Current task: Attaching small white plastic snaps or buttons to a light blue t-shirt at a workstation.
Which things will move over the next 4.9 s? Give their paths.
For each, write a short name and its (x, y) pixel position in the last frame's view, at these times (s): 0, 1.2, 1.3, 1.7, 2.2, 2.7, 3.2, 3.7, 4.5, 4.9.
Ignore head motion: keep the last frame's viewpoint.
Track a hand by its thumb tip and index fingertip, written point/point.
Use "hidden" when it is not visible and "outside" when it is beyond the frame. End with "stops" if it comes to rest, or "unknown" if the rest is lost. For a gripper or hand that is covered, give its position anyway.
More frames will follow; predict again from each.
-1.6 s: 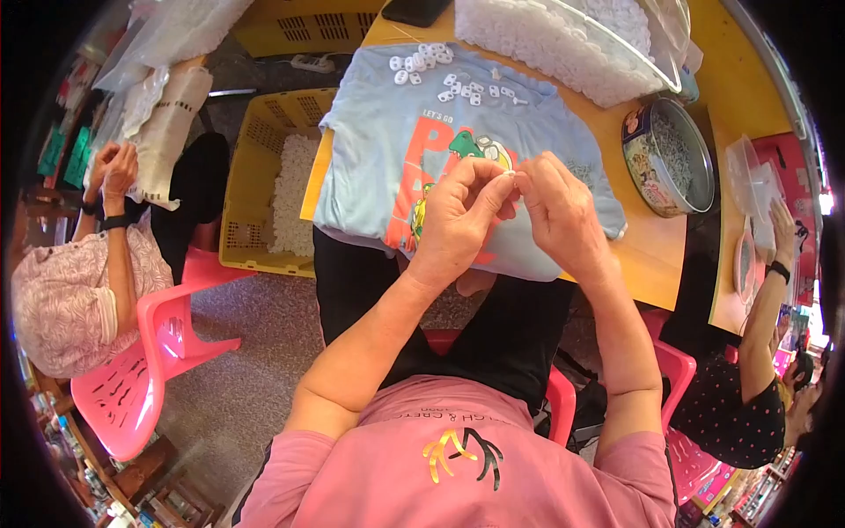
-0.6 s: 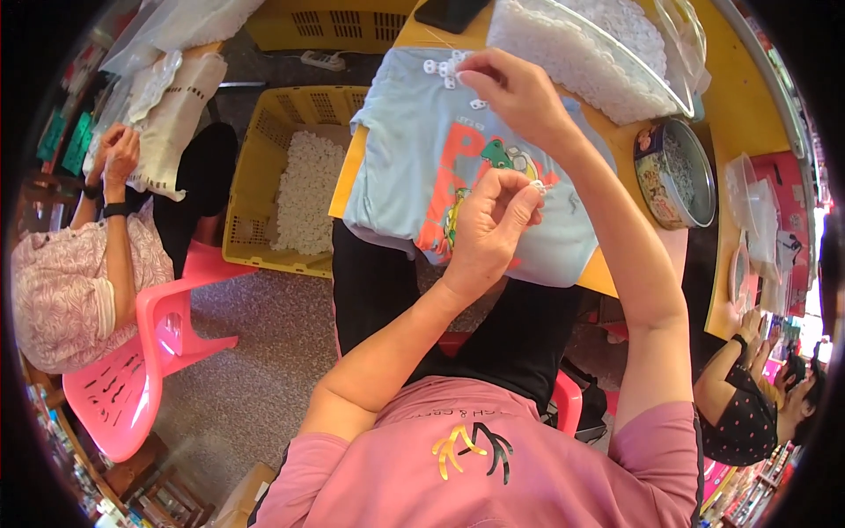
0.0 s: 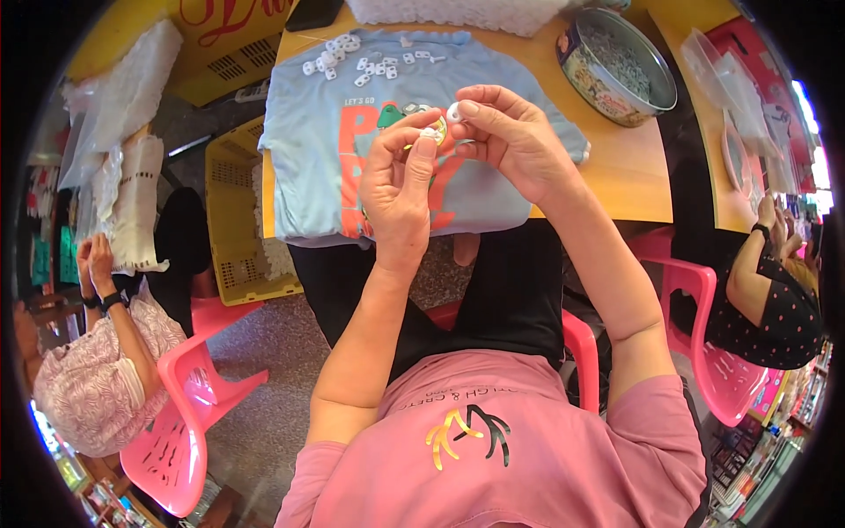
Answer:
small white plastic insert: (430, 133) (442, 138) (441, 138) (440, 138) (447, 139) (447, 138) (441, 135) (440, 135) (416, 161) hidden
white plastic toggle shell: (456, 112) (466, 120) (463, 122) (456, 129) (460, 120) (457, 125) (449, 128) (446, 125) (414, 149) (407, 151)
left hand: (425, 141)/(427, 132) (437, 142)/(435, 142) (436, 141)/(434, 139) (435, 140)/(435, 139) (445, 144)/(443, 142) (446, 143)/(441, 143) (446, 139)/(440, 141) (437, 141)/(438, 138) (396, 164)/(433, 117) (394, 163)/(429, 129)
right hand: (473, 101)/(461, 95) (479, 117)/(454, 101) (474, 117)/(456, 104) (470, 130)/(460, 120) (472, 124)/(458, 110) (466, 130)/(456, 115) (457, 137)/(452, 118) (460, 127)/(443, 118) (433, 149)/(413, 146) (424, 154)/(406, 153)

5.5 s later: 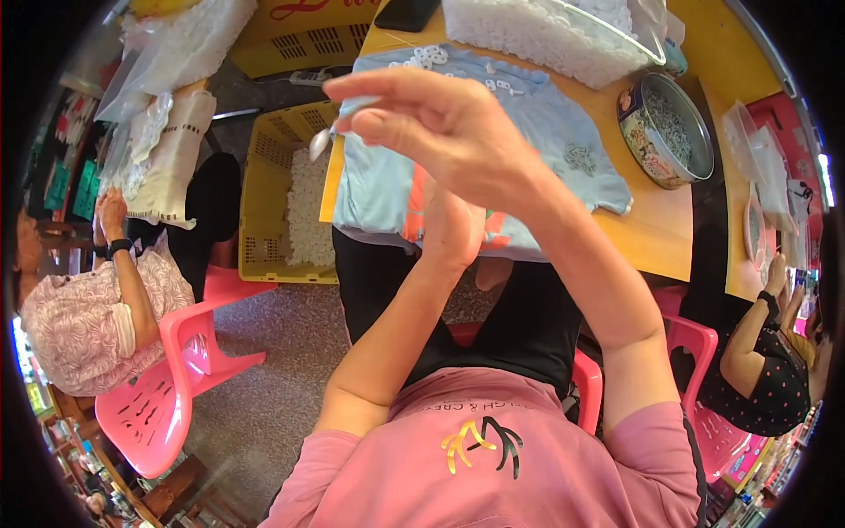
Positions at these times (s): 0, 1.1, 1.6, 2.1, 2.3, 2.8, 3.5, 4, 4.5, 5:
small white plastic insert: (503, 86) (503, 86) (505, 79) (532, 160) (531, 167) (531, 178) (537, 185) (529, 169) (515, 170) (513, 174)
left hand: (446, 139)/(466, 117) (533, 189)/(539, 183) (529, 183)/(535, 180) (512, 164)/(516, 157) (518, 171)/(517, 165) (518, 174)/(517, 174) (525, 182)/(526, 178) (515, 172)/(516, 162) (499, 174)/(505, 166) (492, 176)/(500, 168)
right hand: (376, 112)/(366, 99) (525, 88)/(525, 80) (508, 81)/(508, 68) (539, 156)/(521, 145) (535, 170)/(524, 157) (536, 178)/(525, 168) (545, 180)/(533, 170) (541, 169)/(525, 156) (522, 170)/(513, 161) (567, 156)/(569, 150)

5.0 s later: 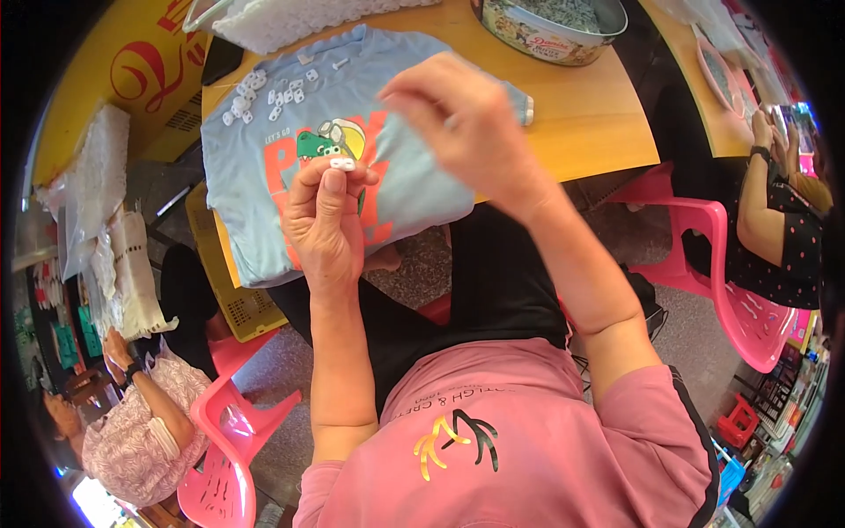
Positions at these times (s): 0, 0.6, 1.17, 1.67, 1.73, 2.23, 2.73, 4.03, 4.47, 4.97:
small white plastic insert: (342, 164) (347, 158) (355, 155) (372, 149) (374, 149) (378, 153) (376, 153) (366, 148) (367, 148) (374, 150)
tiny metal spring: hidden hidden hidden (378, 119) (372, 128) (376, 143) stops
left hand: (330, 176)/(336, 162) (333, 172)/(342, 161) (341, 170)/(349, 157) (361, 159)/(367, 155) (364, 159)/(369, 156) (371, 161)/(370, 161) (369, 160)/(369, 162) (358, 152)/(362, 152) (360, 154)/(364, 152) (366, 155)/(367, 156)
right hand: (398, 104)/(398, 96) (450, 123)/(448, 114) (440, 120)/(434, 114) (395, 122)/(385, 117) (388, 124)/(379, 121) (382, 133)/(380, 135) (380, 133)/(382, 139) (370, 140)/(366, 130) (383, 136)/(366, 130) (381, 142)/(394, 133)

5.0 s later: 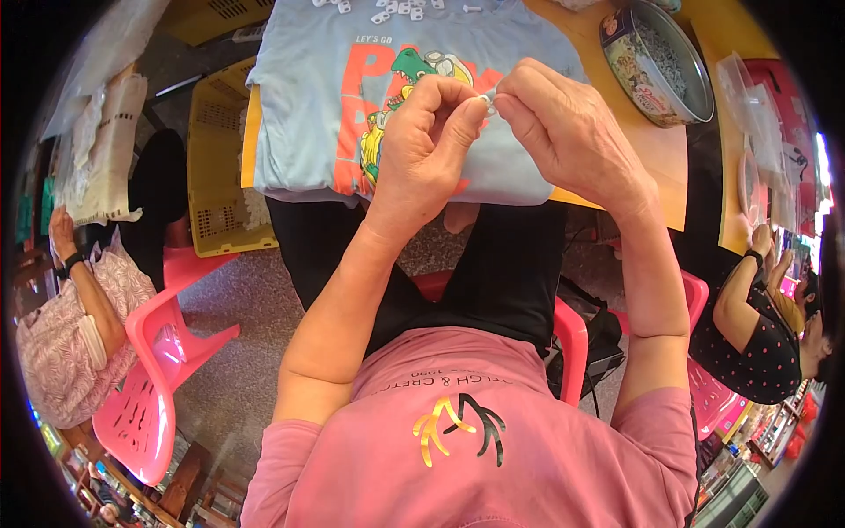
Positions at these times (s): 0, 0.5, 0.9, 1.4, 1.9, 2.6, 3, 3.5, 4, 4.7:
small white plastic insert: (487, 104) (482, 110) (480, 101) (485, 107) (480, 107) (486, 100) (483, 104) (481, 97) (486, 100) (471, 97)
white plastic toggle shell: hidden hidden hidden hidden hidden hidden hidden hidden outside (495, 43)
left hand: (483, 105)/(476, 107) (480, 113)/(475, 116) (479, 104)/(475, 107) (482, 109)/(477, 114) (475, 110)/(475, 114) (479, 103)/(477, 108) (481, 108)/(477, 112) (477, 102)/(475, 108) (482, 104)/(478, 108) (466, 98)/(467, 99)
right hand: (505, 102)/(519, 101) (499, 120)/(510, 114) (515, 105)/(525, 102) (508, 114)/(523, 109) (497, 120)/(507, 116) (510, 95)/(524, 96) (497, 110)/(514, 106) (469, 40)/(478, 43) outside (495, 47)/(485, 25)

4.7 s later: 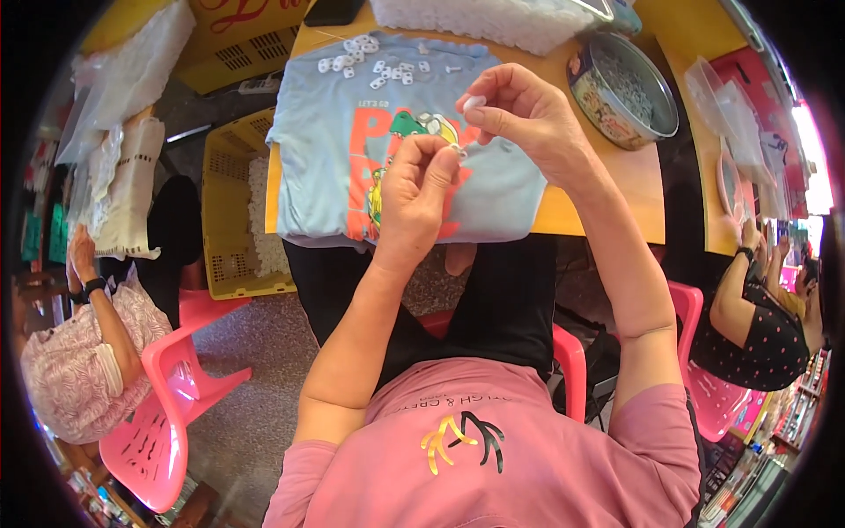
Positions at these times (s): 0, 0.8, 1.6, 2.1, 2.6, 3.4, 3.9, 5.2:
white plastic toggle shell: (474, 103) (473, 141) (477, 140) (479, 137) (470, 140) (465, 142) (449, 152) (216, 251)
left hand: (454, 152)/(454, 153) (447, 152)/(451, 148) (465, 154)/(461, 156) (467, 155)/(462, 156) (462, 150)/(459, 153) (454, 158)/(451, 145) (443, 166)/(466, 128) (441, 154)/(442, 128)
right hand: (474, 107)/(465, 87) (495, 138)/(475, 131) (492, 140)/(478, 124) (494, 140)/(483, 122) (481, 149)/(473, 130) (482, 147)/(465, 131) (469, 156)/(451, 147) (303, 107)/(269, 90)

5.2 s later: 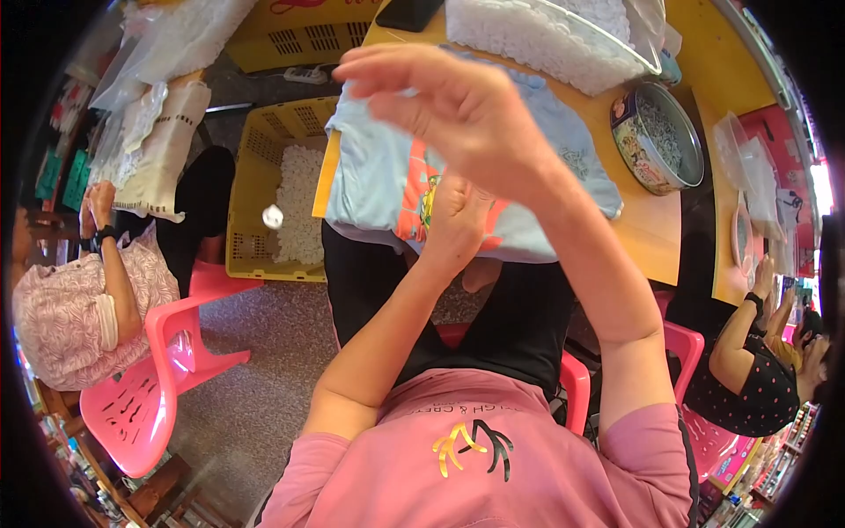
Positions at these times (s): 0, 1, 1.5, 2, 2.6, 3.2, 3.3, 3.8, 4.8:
small white plastic insert: hidden hidden (469, 90) (511, 157) (511, 165) (505, 163) (500, 161) (500, 166) (514, 174)
left hand: (494, 171)/(496, 146) (507, 168)/(513, 142) (497, 167)/(501, 155) (499, 164)/(496, 155) (505, 171)/(504, 164) (499, 174)/(496, 163) (494, 172)/(494, 161) (491, 172)/(492, 163) (504, 177)/(506, 171)
right hand: (391, 97)/(361, 73) (424, 76)/(424, 69) (479, 88)/(472, 82) (526, 160)/(514, 156) (520, 167)/(514, 168) (520, 168)/(511, 161) (518, 165)/(510, 159) (564, 170)/(565, 161) (562, 169)/(568, 163)

